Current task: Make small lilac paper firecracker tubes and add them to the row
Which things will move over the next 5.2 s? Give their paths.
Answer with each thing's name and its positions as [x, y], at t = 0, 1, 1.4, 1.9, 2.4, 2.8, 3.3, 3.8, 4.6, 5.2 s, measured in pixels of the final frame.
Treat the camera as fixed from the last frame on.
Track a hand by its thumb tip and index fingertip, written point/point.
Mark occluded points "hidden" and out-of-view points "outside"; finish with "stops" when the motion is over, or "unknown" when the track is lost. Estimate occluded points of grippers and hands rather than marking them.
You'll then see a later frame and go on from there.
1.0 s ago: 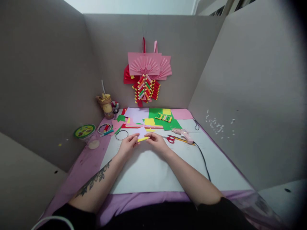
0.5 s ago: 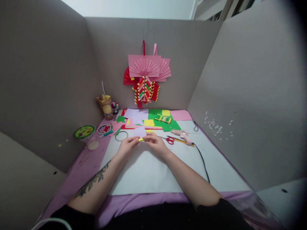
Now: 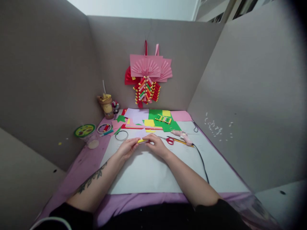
small lilac paper piece: [141, 134] [141, 133] [141, 134] [142, 134] [142, 138] stops
left hand: [139, 140]/[140, 139] [140, 140]/[140, 137] [141, 140]/[141, 138] [141, 139]/[136, 134] [142, 142]/[142, 141] [142, 142]/[142, 140] stops
right hand: [147, 143]/[142, 140] [148, 138]/[147, 135] [146, 139]/[146, 138] [146, 139]/[149, 138] [146, 140]/[146, 140] [146, 141]/[146, 140] [146, 142]/[147, 139] stops

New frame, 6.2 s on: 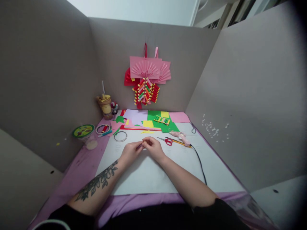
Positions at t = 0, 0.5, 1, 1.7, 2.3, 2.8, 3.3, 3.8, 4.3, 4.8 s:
thin yellow paper tube: [143, 142] [143, 141] [144, 144] [145, 140] [165, 126] [179, 116] stops
left hand: [143, 147]/[147, 144] [140, 144]/[142, 140] [139, 145]/[143, 142] [138, 144]/[140, 140] [141, 145]/[143, 142] [141, 143]/[140, 137] [141, 141]/[140, 139] [142, 142]/[141, 140] stops
right hand: [143, 144]/[143, 141] [146, 142]/[145, 142] [146, 143]/[146, 145] [151, 138]/[150, 138] [145, 142]/[145, 138] [146, 141]/[147, 140] [146, 141]/[146, 138] [146, 142]/[146, 140] stops

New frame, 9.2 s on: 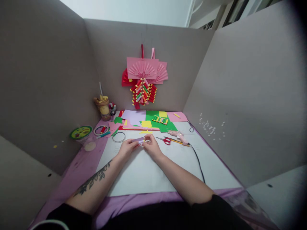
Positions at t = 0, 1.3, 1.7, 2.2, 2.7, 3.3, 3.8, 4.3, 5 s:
small lilac paper piece: [139, 141] [139, 144] [141, 143] [141, 143] [142, 144] [142, 147] [141, 143] stops
left hand: [140, 143]/[139, 141] [144, 144]/[143, 143] [143, 143]/[142, 144] [141, 142]/[143, 144] [142, 146]/[144, 148] [144, 146]/[145, 150] [143, 143]/[141, 149] [140, 145]/[141, 146] [141, 146]/[141, 145]
right hand: [143, 144]/[144, 138] [143, 142]/[143, 141] [144, 141]/[145, 139] [143, 142]/[143, 140] [144, 142]/[143, 140] [143, 144]/[142, 137] [142, 143]/[142, 139] [145, 143]/[144, 143] [145, 144]/[145, 146]

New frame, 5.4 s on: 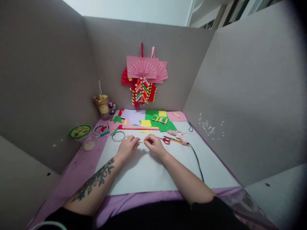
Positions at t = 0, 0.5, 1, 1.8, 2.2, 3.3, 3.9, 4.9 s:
left hand: [139, 143]/[140, 141] [139, 143]/[141, 143] [140, 145]/[143, 147] [140, 145]/[143, 148] [141, 145]/[143, 148] [140, 145]/[144, 143] [139, 145]/[142, 141] [141, 143]/[138, 149]

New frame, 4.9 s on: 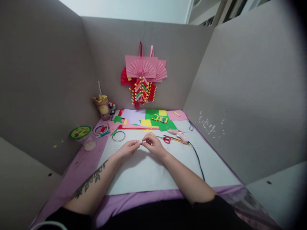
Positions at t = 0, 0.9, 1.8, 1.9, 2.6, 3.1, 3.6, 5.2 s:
left hand: [141, 143]/[138, 148] [142, 145]/[138, 151] [140, 141]/[141, 143] [140, 141]/[141, 143] [138, 141]/[138, 138] [138, 141]/[138, 139] [141, 141]/[140, 139] [138, 141]/[135, 136]
right hand: [142, 143]/[143, 142] [142, 145]/[140, 142] [144, 140]/[144, 138] [144, 141]/[143, 137] [145, 140]/[144, 138] [143, 141]/[143, 138] [142, 141]/[142, 139] [169, 129]/[173, 129]

